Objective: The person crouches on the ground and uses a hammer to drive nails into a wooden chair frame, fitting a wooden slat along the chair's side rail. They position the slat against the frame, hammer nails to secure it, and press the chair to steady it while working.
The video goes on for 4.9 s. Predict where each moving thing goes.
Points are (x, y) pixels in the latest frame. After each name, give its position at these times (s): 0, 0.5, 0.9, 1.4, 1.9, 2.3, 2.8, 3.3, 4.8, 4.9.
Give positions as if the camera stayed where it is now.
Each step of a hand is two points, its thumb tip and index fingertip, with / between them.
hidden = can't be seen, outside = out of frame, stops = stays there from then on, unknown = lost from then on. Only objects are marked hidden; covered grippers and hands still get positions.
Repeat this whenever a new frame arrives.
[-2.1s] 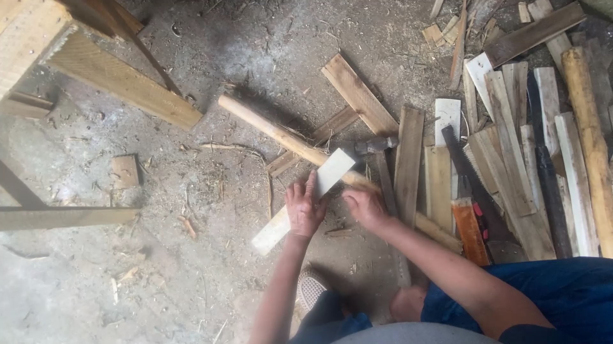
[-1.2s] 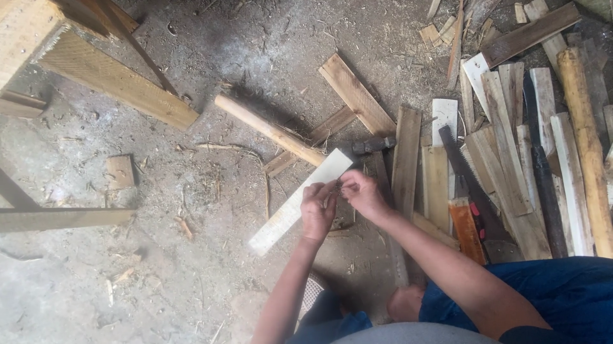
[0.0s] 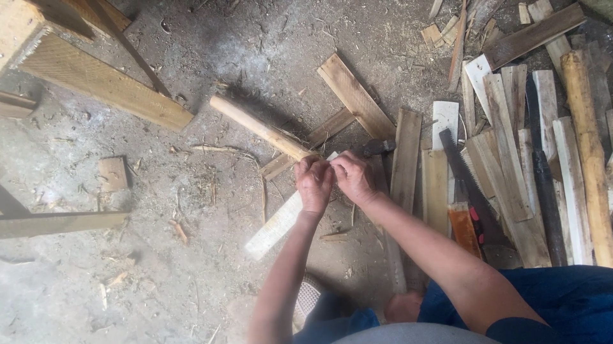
long-handled hammer: (381, 182) (381, 182) (381, 182) (384, 181) (365, 187) (366, 187) (366, 186) (374, 187) (362, 186) (362, 183)
left hand: (332, 168)/(330, 165) (333, 167)/(331, 166) (331, 165)/(329, 167) (335, 162)/(332, 165) (334, 162)/(332, 166) (333, 162)/(332, 165) (336, 164)/(331, 159) (336, 186)/(316, 169) (331, 182)/(314, 164) (333, 184)/(314, 164)
right hand: (335, 165)/(332, 166) (345, 168)/(341, 152) (371, 190)/(385, 175) (381, 195)/(386, 181) (364, 199)/(363, 175) (363, 196)/(363, 174) (363, 197)/(365, 173) (369, 198)/(373, 174) (361, 194)/(363, 173) (359, 194)/(362, 172)

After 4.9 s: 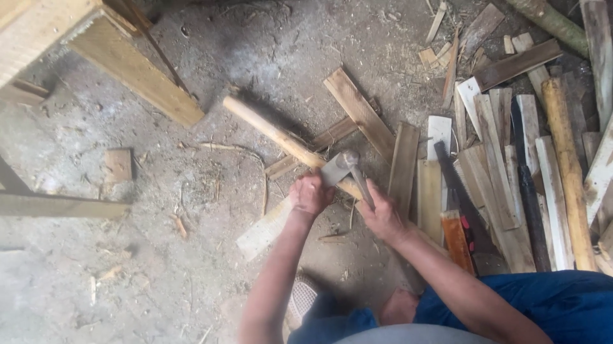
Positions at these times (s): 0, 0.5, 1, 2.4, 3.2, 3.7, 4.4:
long-handled hammer: (365, 190) (363, 186) (368, 185) (362, 199) (375, 190) (377, 185) (369, 191)
right hand: (360, 201)/(364, 181) (359, 196)/(363, 176) (365, 193)/(365, 170) (360, 201)/(355, 184) (366, 203)/(372, 182) (369, 197)/(378, 176) (363, 201)/(369, 179)

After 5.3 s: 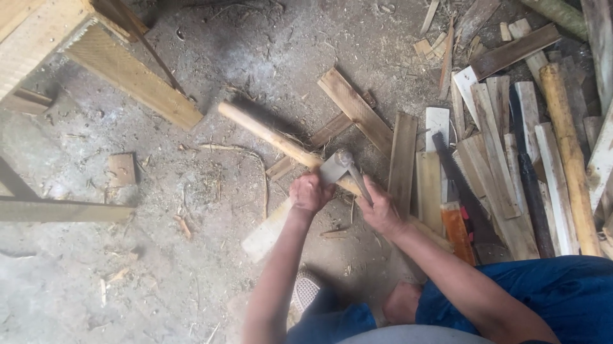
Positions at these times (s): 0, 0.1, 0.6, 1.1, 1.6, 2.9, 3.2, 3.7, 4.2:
white wooden slat: (296, 206) (295, 204) (295, 202) (296, 201) (295, 203) (291, 200) (295, 199) (307, 200) (295, 192)
left hand: (335, 186)/(319, 170) (334, 187)/(319, 170) (334, 184)/(319, 174) (333, 185)/(319, 177) (333, 184)/(319, 179) (326, 185)/(316, 182) (329, 186)/(317, 182) (329, 189)/(313, 163) (315, 186)/(315, 170)

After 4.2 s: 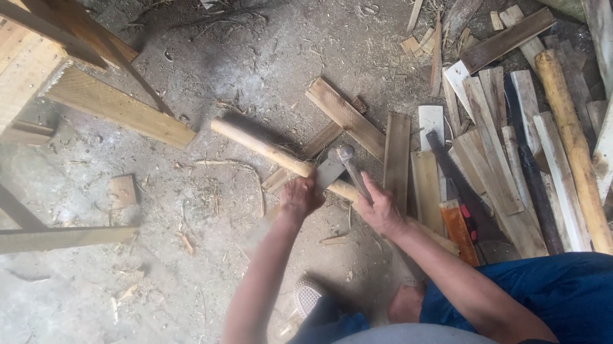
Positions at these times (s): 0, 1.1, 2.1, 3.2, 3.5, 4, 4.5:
white wooden slat: (297, 204) (292, 205) (293, 207) (299, 239) (294, 242) (307, 233) (282, 227)
long-handled hammer: (361, 186) (369, 174) (370, 176) (384, 175) (387, 171) (396, 177) (396, 177)
small metal nail: hidden (339, 168) (339, 168) hidden hidden (326, 181) hidden
left hand: (316, 195)/(315, 179) (318, 194)/(316, 172) (322, 195)/(317, 175) (300, 223)/(320, 213) (296, 233)/(310, 209) (318, 240)/(315, 209) (297, 224)/(293, 199)
right hand: (358, 195)/(360, 174) (361, 183)/(366, 163) (360, 184)/(368, 162) (374, 179)/(380, 167) (382, 178)/(389, 161) (328, 189)/(327, 198) (341, 170)/(339, 167)

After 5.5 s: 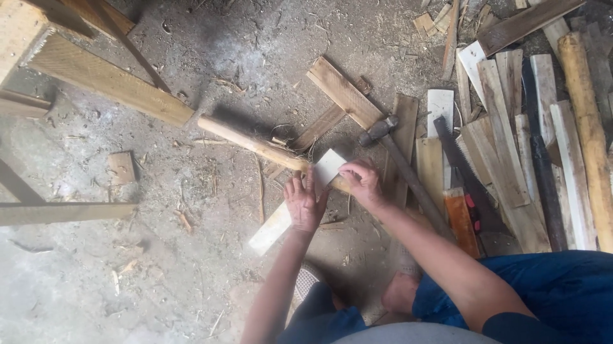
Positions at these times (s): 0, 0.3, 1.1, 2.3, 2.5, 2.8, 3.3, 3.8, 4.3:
white wooden slat: (298, 202) (297, 203) (294, 207) (293, 203) (292, 205) (290, 207) (287, 210) (286, 210) (289, 206)
long-handled hammer: (400, 162) (400, 162) (400, 162) (398, 164) (394, 166) (379, 182) (367, 191) (368, 189) (369, 187)
left hand: (325, 187)/(312, 163) (329, 179)/(323, 172) (335, 176)/(331, 174) stops
right hand: (340, 172)/(337, 171) (337, 173)/(336, 173) (338, 172)/(334, 174) (393, 173)/(407, 162) (392, 180)/(403, 167) (376, 193)/(382, 180) (365, 203)/(369, 189) (368, 202)/(371, 182) (364, 199)/(366, 187)

